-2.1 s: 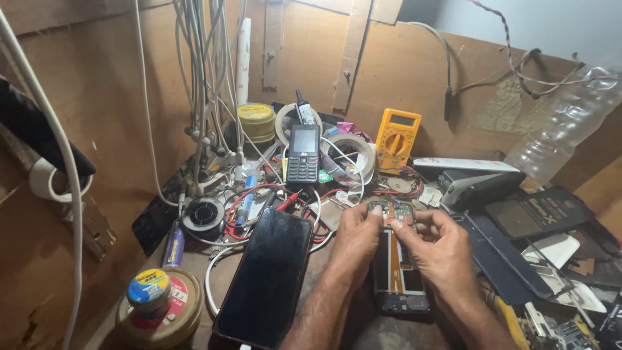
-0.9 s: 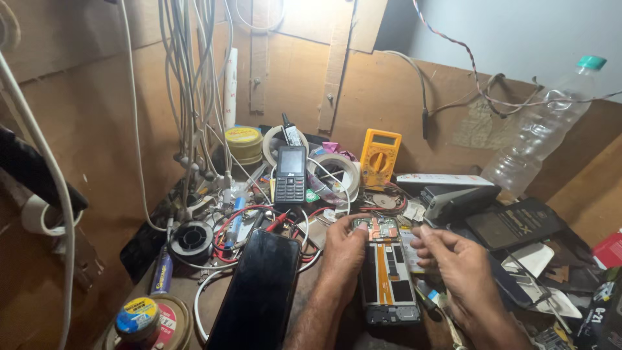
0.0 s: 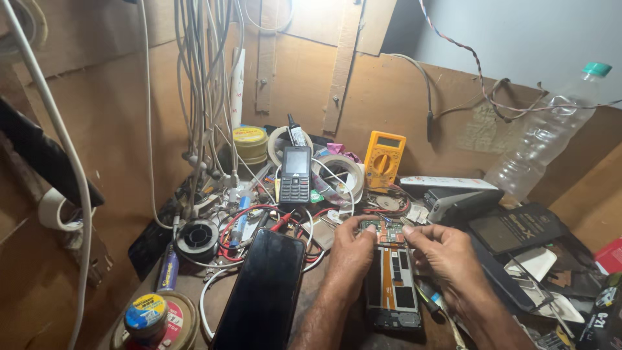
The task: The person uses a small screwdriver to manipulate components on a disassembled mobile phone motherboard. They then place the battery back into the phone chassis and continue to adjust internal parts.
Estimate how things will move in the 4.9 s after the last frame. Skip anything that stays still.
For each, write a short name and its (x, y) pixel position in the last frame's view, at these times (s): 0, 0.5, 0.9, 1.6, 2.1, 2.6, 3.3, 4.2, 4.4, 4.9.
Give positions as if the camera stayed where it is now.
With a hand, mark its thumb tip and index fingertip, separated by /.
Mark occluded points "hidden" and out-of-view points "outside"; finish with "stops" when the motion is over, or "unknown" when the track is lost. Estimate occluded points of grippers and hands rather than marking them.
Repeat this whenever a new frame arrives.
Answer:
left hand: (371, 227)/(371, 218) (373, 229)/(376, 221) (368, 226)/(371, 218) (368, 223)/(370, 216) (369, 227)/(370, 220) (369, 228)/(369, 221) (371, 226)/(372, 220) (377, 226)/(373, 223) (387, 225)/(373, 225) (389, 231)/(379, 227)
right hand: (406, 231)/(408, 239) (408, 230)/(406, 238) (414, 239)/(410, 244) (410, 242)/(407, 246) (408, 240)/(408, 247) (417, 229)/(415, 233) (409, 234)/(409, 238) (401, 235)/(402, 240) (400, 238)/(401, 243) (397, 239)/(397, 246)

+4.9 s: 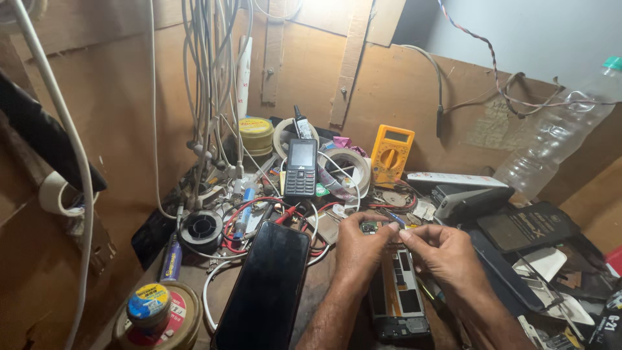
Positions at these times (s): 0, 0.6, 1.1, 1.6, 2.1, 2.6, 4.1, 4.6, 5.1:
disassembled smartphone chassis: (398, 276) (399, 278) (401, 279) (403, 279) (404, 279) (405, 281) (384, 276) (383, 278) (387, 282)
left hand: (394, 227)/(384, 223) (394, 227)/(381, 222) (393, 227)/(380, 223) (393, 227)/(381, 222) (390, 225)/(379, 221) (390, 225)/(381, 222) (373, 215)/(367, 209) (371, 222)/(369, 216) (374, 224)/(370, 217)
right hand: (402, 235)/(402, 242) (402, 236)/(401, 241) (403, 234)/(400, 241) (405, 228)/(400, 230) (405, 229)/(400, 231) (405, 230)/(400, 233) (502, 274)/(504, 270) (459, 302)/(461, 290) (530, 289)/(519, 277)

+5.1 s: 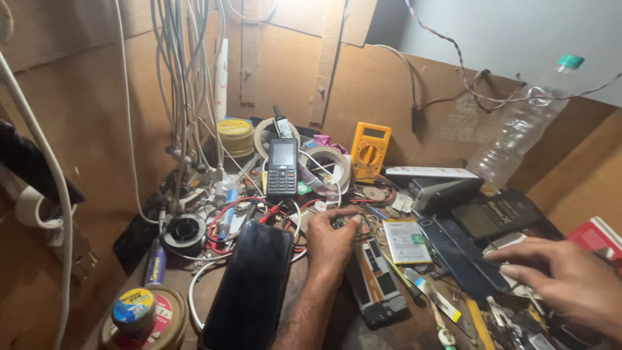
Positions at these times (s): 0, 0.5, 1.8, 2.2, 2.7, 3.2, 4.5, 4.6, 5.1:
thin black tweezers: hidden (442, 188) (416, 228) stops
right hand: (502, 271)/(492, 261) (421, 217)/(420, 212) (382, 224)/(382, 217) stops

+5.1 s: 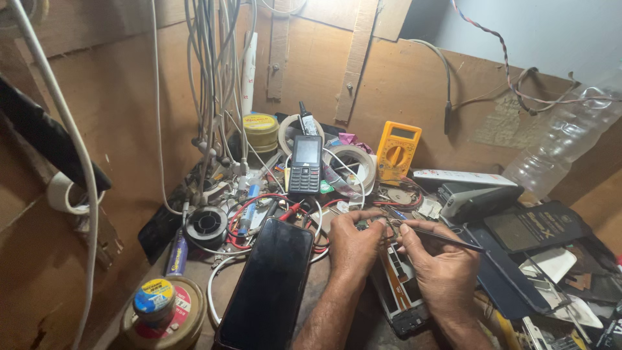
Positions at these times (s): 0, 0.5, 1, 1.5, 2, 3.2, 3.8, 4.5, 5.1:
thin black tweezers: (439, 237) (437, 238) (437, 239) (481, 211) (425, 200) hidden hidden hidden hidden
right hand: (403, 231)/(404, 220) (403, 230)/(404, 221) (402, 231)/(404, 221) (444, 203)/(431, 205) (418, 216)/(406, 221) (397, 223)/(395, 224) (398, 225)/(397, 228) (398, 225)/(396, 228) (421, 217)/(418, 221)

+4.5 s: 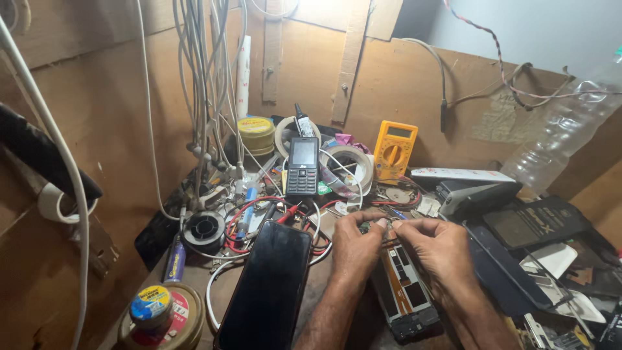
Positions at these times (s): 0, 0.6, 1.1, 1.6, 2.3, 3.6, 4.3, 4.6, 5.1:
disassembled smartphone chassis: (402, 278) (400, 274) (398, 263) (395, 245) (379, 245) (380, 242) (385, 244) stops
white phone battery with yellow edges: (427, 243) (427, 243) (427, 243) (427, 243) (432, 249) (407, 247) (392, 249) (388, 250) (388, 253)
left hand: (381, 223)/(380, 218) (384, 215)/(383, 212) (378, 207)/(373, 201) (387, 210)/(388, 205) (357, 202)/(366, 204) (351, 198)/(375, 201) (354, 199)/(380, 204) (356, 201)/(380, 205) (389, 223)/(385, 208)
right hand: (398, 225)/(396, 227) (420, 215)/(418, 219) (416, 248)/(409, 249) (415, 239)/(409, 240) (428, 241)/(452, 233) (424, 239)/(421, 233) (410, 242)/(408, 236) (403, 244)/(406, 239) (399, 244)/(415, 237)

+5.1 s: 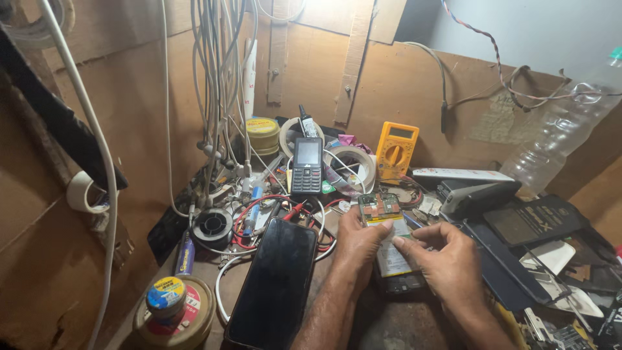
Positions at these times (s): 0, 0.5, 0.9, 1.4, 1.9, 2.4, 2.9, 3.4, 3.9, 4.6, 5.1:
disassembled smartphone chassis: (390, 244) (384, 237) (388, 241) (394, 250) (388, 251) (386, 250) (385, 238) (383, 234) (381, 229) (366, 206) (368, 208)
white phone battery with yellow edges: (393, 247) (389, 239) (392, 244) (396, 255) (390, 255) (390, 253) (390, 240) (389, 236) (386, 232) (370, 209) (371, 211)
small yellow-green screwdriver: (432, 285) (432, 285) (432, 285) (432, 285) (432, 285) (432, 285) (432, 285) (432, 285) (432, 285) (430, 278) (430, 269)
left hand: (391, 222)/(387, 207) (377, 208)/(377, 202) (386, 221)/(382, 206) (395, 231)/(391, 209) (390, 233)/(388, 216) (387, 230)/(388, 214) (380, 216)/(375, 201) (379, 214)/(376, 200) (382, 217)/(380, 198) (380, 225)/(370, 193) (377, 222)/(371, 198)
right hand: (401, 243)/(416, 236) (411, 245)/(414, 235) (420, 237)/(422, 231) (408, 219)/(406, 225) (450, 227)/(448, 222) (505, 262)/(525, 254) (423, 249)/(423, 246) (421, 256)/(418, 241) (425, 254)/(424, 244) (432, 271)/(443, 262) (435, 275)/(445, 271)

